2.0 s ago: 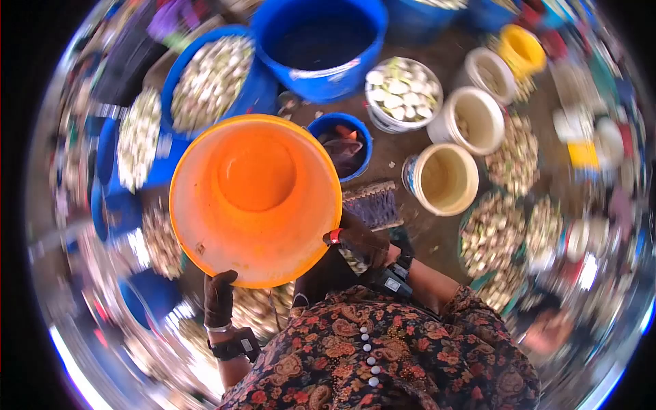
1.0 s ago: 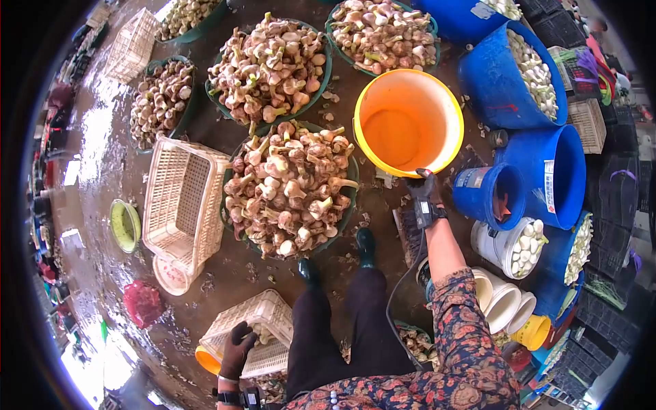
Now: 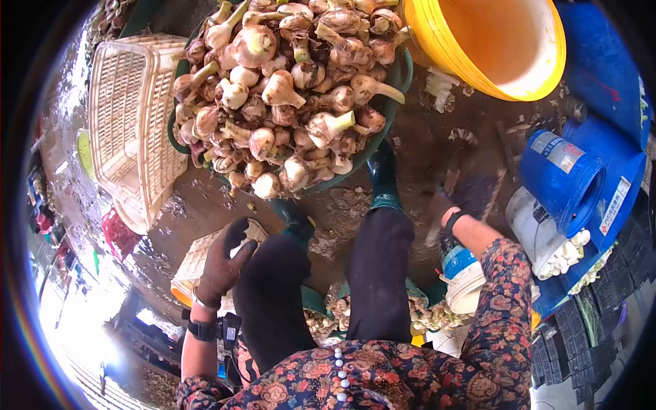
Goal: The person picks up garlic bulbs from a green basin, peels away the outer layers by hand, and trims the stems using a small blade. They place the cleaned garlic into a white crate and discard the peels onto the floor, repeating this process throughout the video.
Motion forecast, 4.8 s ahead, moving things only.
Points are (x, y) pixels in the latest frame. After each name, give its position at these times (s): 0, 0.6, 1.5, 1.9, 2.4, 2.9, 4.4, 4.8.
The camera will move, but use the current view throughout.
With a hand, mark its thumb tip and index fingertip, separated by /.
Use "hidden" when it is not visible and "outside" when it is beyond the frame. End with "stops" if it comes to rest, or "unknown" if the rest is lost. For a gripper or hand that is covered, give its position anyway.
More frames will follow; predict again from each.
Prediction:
small woven folding stool: (474, 195) (352, 267) hidden hidden hidden hidden hidden hidden
small blade: hidden hidden hidden (411, 279) (408, 277) (384, 231) (378, 204) (377, 194)
garlic bulb: hidden hidden (312, 284) (392, 313) (382, 293) (381, 242) (365, 223) (361, 203)
left hand: (252, 246)/(245, 221) (298, 189)/(305, 162) (339, 290)/(318, 268) (404, 303)/(400, 320) (399, 303)/(391, 284) (375, 255)/(369, 233) (362, 241)/(360, 239) (357, 245)/(350, 240)
right hand: (431, 216)/(432, 208) (377, 247)/(381, 237) (477, 123)/(498, 103) (406, 294)/(399, 272) (408, 281)/(398, 275) (383, 232)/(376, 235) (374, 205)/(371, 198) (370, 195)/(370, 186)

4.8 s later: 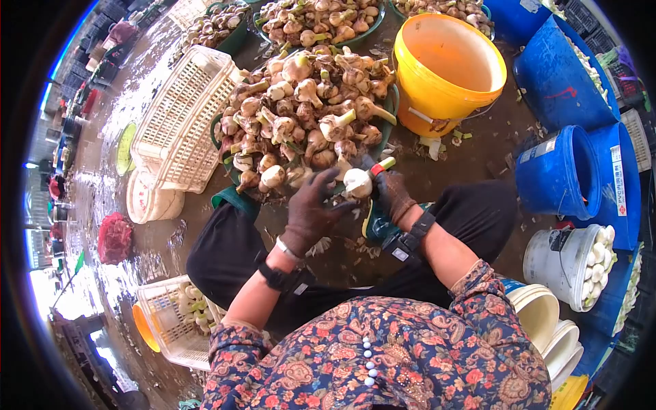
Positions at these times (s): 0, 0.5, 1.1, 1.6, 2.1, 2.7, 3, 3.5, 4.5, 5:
small blade: (373, 171) hidden hidden hidden (360, 163) (357, 170) (360, 171) (367, 166) (380, 157) (360, 171)
garlic bulb: (358, 182) (370, 171) hidden hidden hidden hidden hidden hidden hidden hidden
garlic bulb: (333, 127) (333, 127) (333, 145) (351, 163) (336, 181) (330, 177) (348, 189) (333, 183) (358, 171) (353, 188)
left hand: (349, 200)/(342, 183) (331, 215)/(328, 203) (336, 151)/(324, 132) (356, 163)/(346, 148) (351, 193)/(339, 167) (343, 190)/(331, 169) (337, 189)/(322, 158) (311, 190)/(311, 177) (346, 251)/(345, 243) (345, 195)/(344, 181)
right hand: (366, 162)/(367, 170) (374, 180)/(364, 172) (368, 150)/(364, 165) (383, 147)/(365, 155) (363, 146)/(355, 164) (356, 159)/(341, 173) (355, 164)/(340, 184) (336, 200)/(329, 170) (372, 149)/(365, 157) (352, 161)/(353, 165)

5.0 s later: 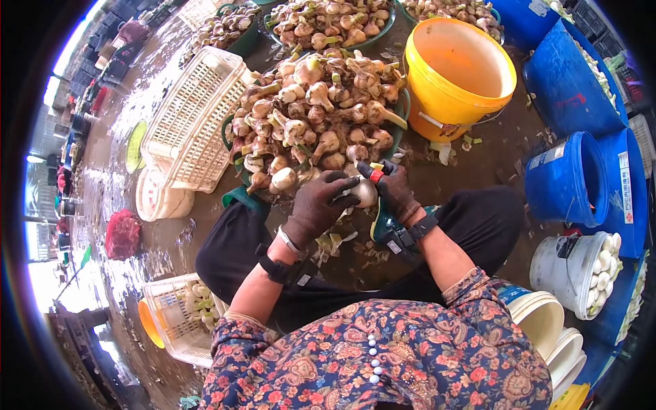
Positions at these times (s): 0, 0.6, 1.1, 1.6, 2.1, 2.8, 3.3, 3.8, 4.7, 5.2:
small blade: (371, 175) (369, 179) (380, 166) (399, 141) (421, 114) (358, 179) (364, 178) (354, 192) hidden hidden
garlic bulb: (364, 192) (353, 191) (360, 181) (361, 182) (430, 53) hidden hidden hidden hidden hidden
garlic bulb: hidden hidden hidden hidden (329, 139) (341, 187) (339, 182) (341, 201) (355, 195) (334, 198)
left hand: (356, 199)/(356, 185) (343, 195)/(341, 182) (341, 249)/(337, 241) (351, 223)/(349, 214) (335, 155)/(327, 135) (355, 201)/(339, 173) (349, 194)/(339, 177) (344, 201)/(340, 189) (341, 194)/(342, 190) (328, 200)/(330, 193)
right hand: (363, 166)/(364, 169) (359, 170)/(365, 171) (369, 159)/(367, 163) (366, 187)/(357, 179) (443, 110)/(400, 111) (357, 171)/(360, 183) (362, 171)/(358, 187) (353, 185)/(359, 194) (357, 180)/(344, 180) (344, 207)/(336, 198)

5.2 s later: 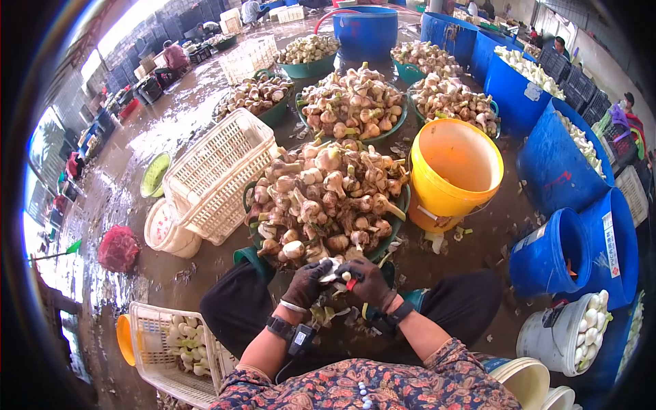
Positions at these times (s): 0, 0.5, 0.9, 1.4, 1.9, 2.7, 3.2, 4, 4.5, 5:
small blade: hidden hidden hidden hidden (421, 210) (359, 263) (355, 271) hidden hidden hidden
garlic bulb: (338, 271) (374, 251) (365, 266) (366, 257) (425, 157) hidden hidden hidden hidden hidden
garlic bulb: hidden hidden hidden hidden hidden (346, 268) (341, 276) (351, 284) (344, 282) (328, 281)
left hand: (333, 272)/(335, 266) (342, 315)/(342, 302) (357, 275)/(360, 260) (348, 293)/(342, 286) (338, 249)/(340, 241) (355, 285)/(345, 259) (350, 289)/(339, 265) (344, 293)/(340, 273) (334, 279)/(336, 279) (312, 265)/(320, 264)
right hand: (346, 279)/(340, 271) (386, 250)/(383, 237) (368, 247)/(367, 247) (372, 251)/(372, 252) (433, 210)/(406, 206) (355, 258)/(354, 267) (351, 264)/(349, 274) (345, 279)/(339, 279) (350, 271)/(337, 268) (334, 290)/(328, 271)

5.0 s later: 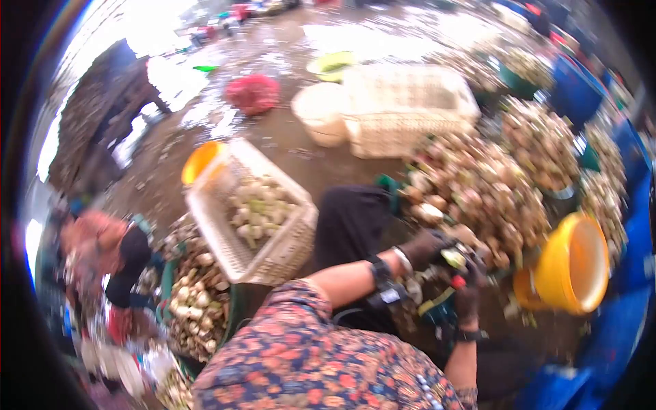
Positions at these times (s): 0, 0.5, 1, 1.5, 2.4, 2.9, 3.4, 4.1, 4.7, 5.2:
garlic bulb: (456, 261) (449, 273) (451, 278) (461, 261) (476, 272) (470, 262) (479, 273) hidden hidden hidden
garlic bulb: (445, 233) (445, 233) (445, 233) (445, 233) (445, 233) (445, 233) (447, 233) (450, 263) (441, 274) (440, 280)
left hand: (457, 239)/(459, 243) (459, 270)/(459, 258) (460, 265)/(457, 265) (467, 237)/(467, 241) (461, 277)/(466, 271) (480, 265)/(480, 248) (459, 245)/(452, 221) (458, 279)/(466, 246) (457, 266)/(458, 271) (458, 270)/(460, 274)
right hand: (454, 272)/(464, 253) (463, 266)/(461, 255) (469, 264)/(463, 254) (483, 266)/(477, 263) (496, 265)/(487, 260) (465, 276)/(472, 264) (498, 269)/(488, 260) (477, 258)/(464, 271) (461, 267)/(464, 268) (467, 269)/(453, 272)

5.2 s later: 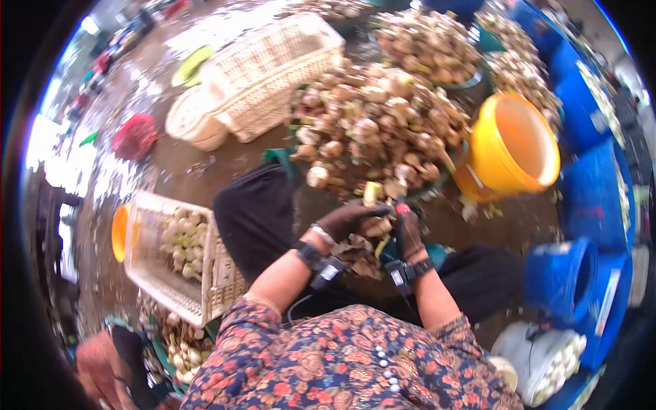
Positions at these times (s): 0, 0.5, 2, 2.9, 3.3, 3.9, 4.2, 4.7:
garlic bulb: (376, 222) (373, 212) (371, 212) (407, 204) (401, 207) (390, 204) (411, 183) hidden
garlic bulb: (318, 176) (318, 176) (318, 176) (318, 176) (318, 176) (318, 176) (326, 172) (361, 198)
left hand: (384, 210)/(390, 211) (378, 227)/(378, 198) (366, 198)/(370, 193) (383, 218)/(385, 201) (375, 234)/(371, 227) (374, 197)/(374, 196) (344, 202)/(336, 182) (368, 212)/(358, 192)
right hand: (397, 200)/(385, 209) (385, 203)/(387, 213) (375, 223)/(381, 198) (431, 195)/(426, 194) (425, 196)/(419, 197) (410, 204)/(395, 195) (446, 191)/(431, 186) (374, 209)/(370, 211)

